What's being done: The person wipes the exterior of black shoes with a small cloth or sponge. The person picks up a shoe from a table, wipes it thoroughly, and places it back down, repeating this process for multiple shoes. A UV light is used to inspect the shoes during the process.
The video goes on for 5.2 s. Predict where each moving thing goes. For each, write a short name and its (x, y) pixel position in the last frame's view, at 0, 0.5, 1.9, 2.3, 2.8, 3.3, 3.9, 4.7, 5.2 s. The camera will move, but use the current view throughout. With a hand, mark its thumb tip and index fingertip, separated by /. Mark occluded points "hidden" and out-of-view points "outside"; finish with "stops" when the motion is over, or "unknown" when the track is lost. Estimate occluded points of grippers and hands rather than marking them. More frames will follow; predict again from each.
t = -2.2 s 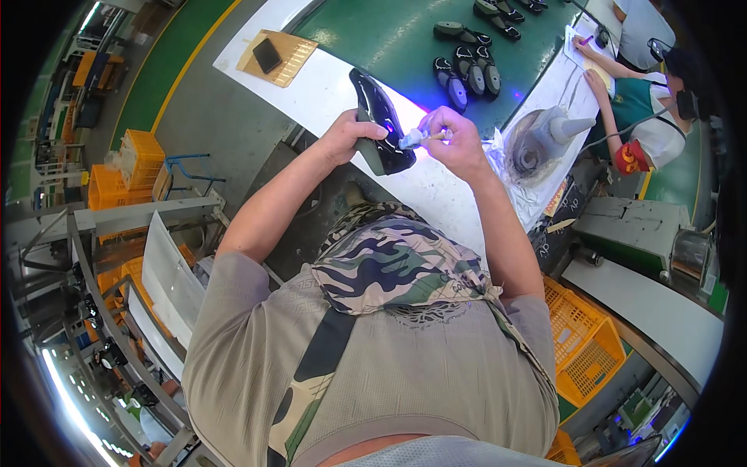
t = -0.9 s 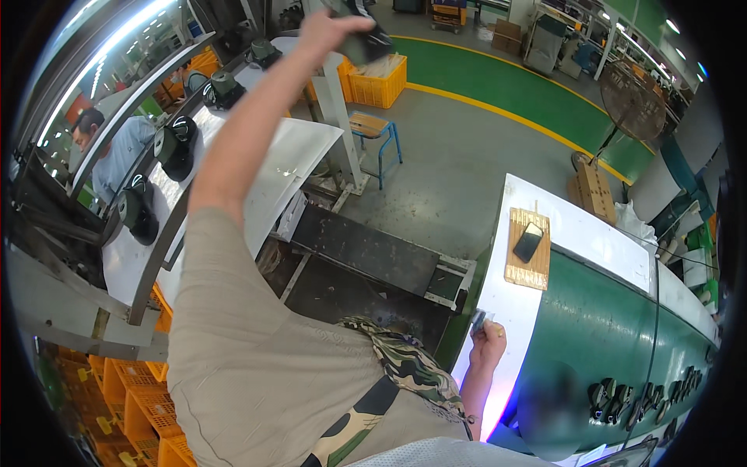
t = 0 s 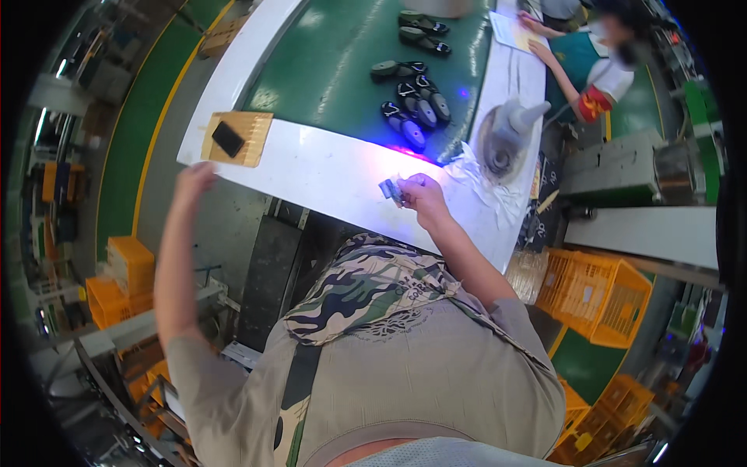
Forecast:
small cloth-wrapped brush: (393, 190) (499, 224) (442, 126) (424, 133) (399, 140) (358, 187) (295, 194) (251, 229) (307, 213)
glossy black shoe: (403, 126) (400, 129) (411, 148) (400, 162) (388, 187) (318, 186) (236, 225) (190, 349) hidden
left hand: (213, 164)/(214, 164) (414, 128)/(410, 132) (418, 157)/(420, 127) (398, 182)/(399, 149) (384, 217)/(390, 180) (318, 194)/(326, 173) (258, 229)/(248, 208) (196, 342)/(195, 344) (237, 437)/(235, 440)
right hand: (400, 182)/(407, 186) (509, 220)/(511, 224) (447, 126)/(456, 126) (433, 130)/(440, 122) (407, 137)/(417, 130) (371, 183)/(378, 175) (297, 190)/(303, 182) (251, 222)/(254, 216) (309, 205)/(311, 199)

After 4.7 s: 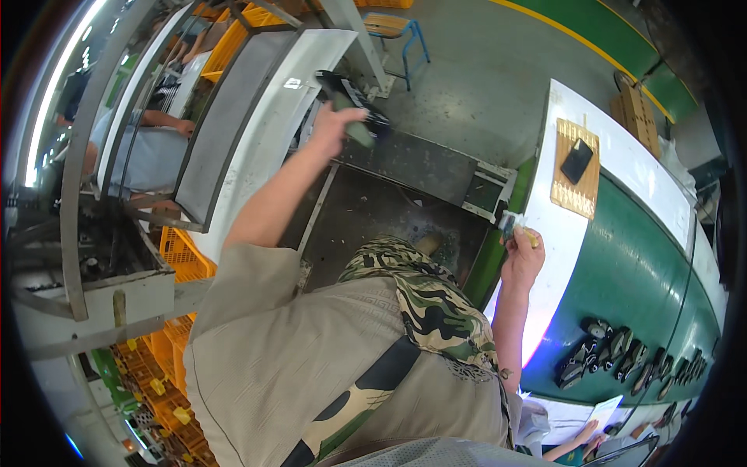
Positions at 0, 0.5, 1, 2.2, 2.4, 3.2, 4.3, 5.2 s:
small cloth-wrapped brush: (510, 225) (512, 282) (497, 394) (504, 420) (502, 423) (552, 416) (561, 348) (525, 267)
glossy black shoe: (353, 106) hidden hidden hidden hidden hidden hidden (216, 163)
glossy black shoe: (572, 363) (572, 363) (572, 363) (574, 368) (576, 374) (536, 410) (532, 343) (504, 219)
left hand: (362, 115)/(354, 105) (218, 130)/(212, 126) (524, 281)/(525, 267) (563, 363)/(565, 363) (567, 371)/(573, 367) (538, 400)/(556, 409) (511, 343)/(530, 335) (495, 234)/(507, 213)
right hand: (519, 229)/(523, 232) (519, 286)/(523, 287) (500, 399)/(499, 401) (500, 422)/(501, 422) (498, 428)/(497, 428) (549, 422)/(549, 424) (557, 356)/(561, 365) (528, 272)/(536, 276)

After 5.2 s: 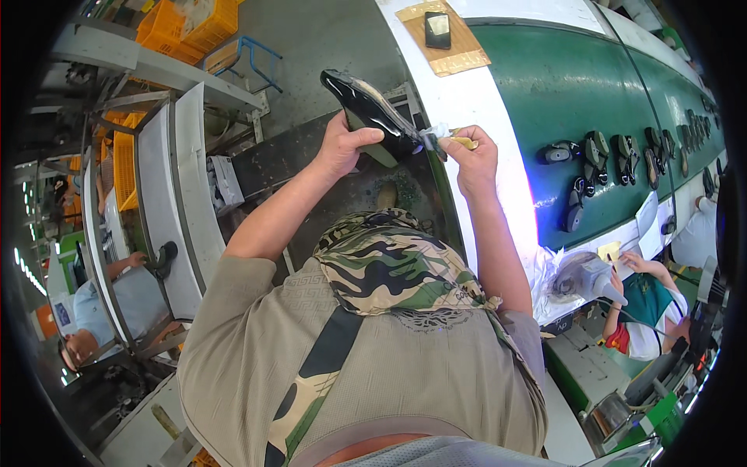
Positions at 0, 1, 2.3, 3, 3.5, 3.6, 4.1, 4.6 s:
small cloth-wrapped brush: (437, 139) (448, 170) (539, 311) (574, 208) (583, 231) (591, 228) (554, 228) (518, 210)
glossy black shoe: (371, 116) (131, 249) hidden hidden hidden hidden (171, 228) (171, 228)
glossy black shoe: (574, 204) (574, 204) (571, 215) (554, 210) (552, 224) (550, 229) (535, 236) (493, 191)
left hand: (379, 134)/(380, 111) (146, 224)/(135, 212) (564, 210)/(565, 213) (541, 210)/(567, 194) (524, 223)/(551, 206) (516, 231)/(543, 211) (513, 238)/(523, 210) (472, 177)/(482, 161)
right hand: (443, 140)/(454, 139) (458, 165)/(465, 163) (544, 320)/(542, 322) (577, 214)/(579, 220) (591, 235)/(595, 236) (596, 231)/(600, 235) (557, 235)/(566, 239) (520, 216)/(530, 217)

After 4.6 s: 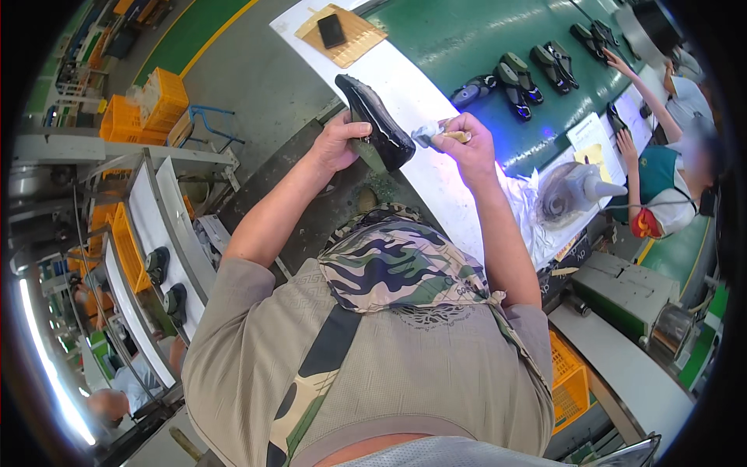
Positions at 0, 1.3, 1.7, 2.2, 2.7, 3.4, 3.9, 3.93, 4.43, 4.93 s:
small cloth-wrapped brush: (428, 135) (375, 135) (480, 172) (530, 248) (534, 156) (520, 110) (502, 108) (498, 111) (442, 145) (398, 119)
glossy black shoe: (375, 124) (138, 244) stops
glossy black shoe: (473, 90) (473, 90) (473, 90) (465, 86) (469, 49) (477, 119) (461, 139) (459, 139) (400, 112) (321, 108)
left hand: (367, 127)/(379, 112) (135, 222)/(136, 223) (389, 109)/(376, 101) (469, 95)/(459, 85) (470, 71)/(478, 55) (468, 129)/(492, 102) (443, 169)/(457, 142) (442, 168)/(455, 142) (400, 133)/(408, 111) (340, 124)/(335, 102)
right hand: (433, 140)/(445, 136) (378, 131)/(386, 127) (490, 171)/(496, 173) (539, 251)/(540, 257) (540, 158)/(543, 166) (529, 113)/(540, 114) (511, 116)/(525, 116) (507, 119)/(521, 118) (454, 151)/(467, 143) (403, 116)/(414, 112)

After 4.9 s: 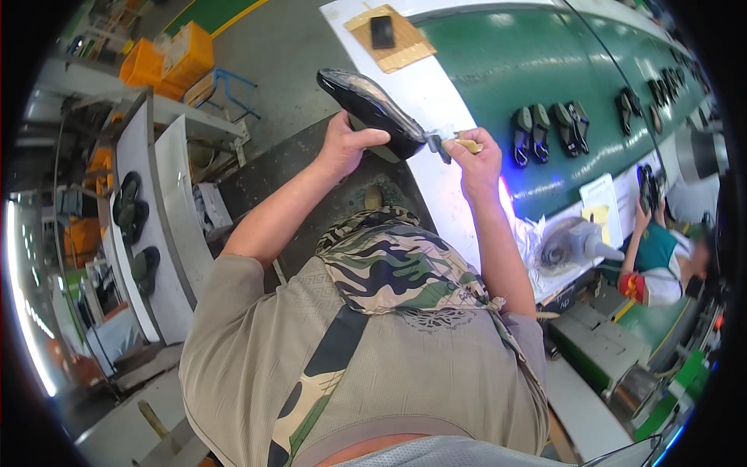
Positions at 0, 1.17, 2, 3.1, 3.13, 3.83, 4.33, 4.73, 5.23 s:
small cloth-wrapped brush: (441, 144) (414, 132) (527, 266) (562, 168) (561, 164) (571, 169) (560, 164) (520, 178) (514, 187)
glossy black shoe: (371, 112) hidden hidden hidden hidden hidden hidden (97, 141) (97, 141)
glossy black T-strap shoe: (522, 137) (522, 137) (519, 146) (522, 153) (520, 154) (529, 168) (517, 176) (510, 162) (484, 151)
left hand: (385, 134)/(384, 109) (99, 166)/(101, 168) (494, 148)/(507, 145) (521, 154)/(544, 134) (518, 156)/(541, 137) (506, 176)/(529, 161) (491, 188)/(510, 175) (493, 169)/(505, 164) (472, 148)/(486, 140)
right hand: (446, 143)/(457, 141) (417, 128)/(426, 128) (533, 268)/(535, 272) (566, 180)/(571, 185) (564, 172)/(570, 176) (574, 175)/(580, 183) (561, 174)/(571, 181) (524, 187)/(536, 192) (520, 196)/(528, 196)

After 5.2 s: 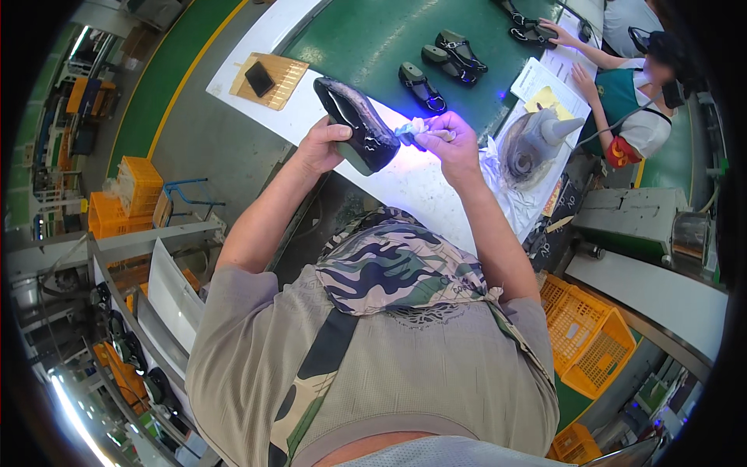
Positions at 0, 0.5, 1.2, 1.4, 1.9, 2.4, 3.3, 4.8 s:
small cloth-wrapped brush: (411, 133) (392, 154) (326, 153) (303, 166) (328, 171) (411, 149) (494, 190) (444, 101)
glossy black T-strap shoe: (356, 125) (324, 150) (148, 238) (112, 295) (182, 444) hidden hidden hidden
glossy black T-strap shoe: (423, 89) (423, 89) (423, 89) (423, 89) (423, 89) (423, 89) (429, 83) (418, 129)
left hand: (347, 130)/(363, 112) (354, 168)/(337, 147) (165, 236)/(147, 230) (118, 292)/(106, 288) (175, 438)/(150, 422) (229, 182)/(229, 155) (426, 84)/(432, 74) (409, 148)/(425, 124)
right hand: (421, 137)/(431, 131) (397, 151)/(407, 144) (329, 148)/(333, 143) (305, 159)/(309, 152) (326, 164)/(329, 157) (419, 140)/(424, 142) (502, 188)/(507, 194) (450, 110)/(463, 105)

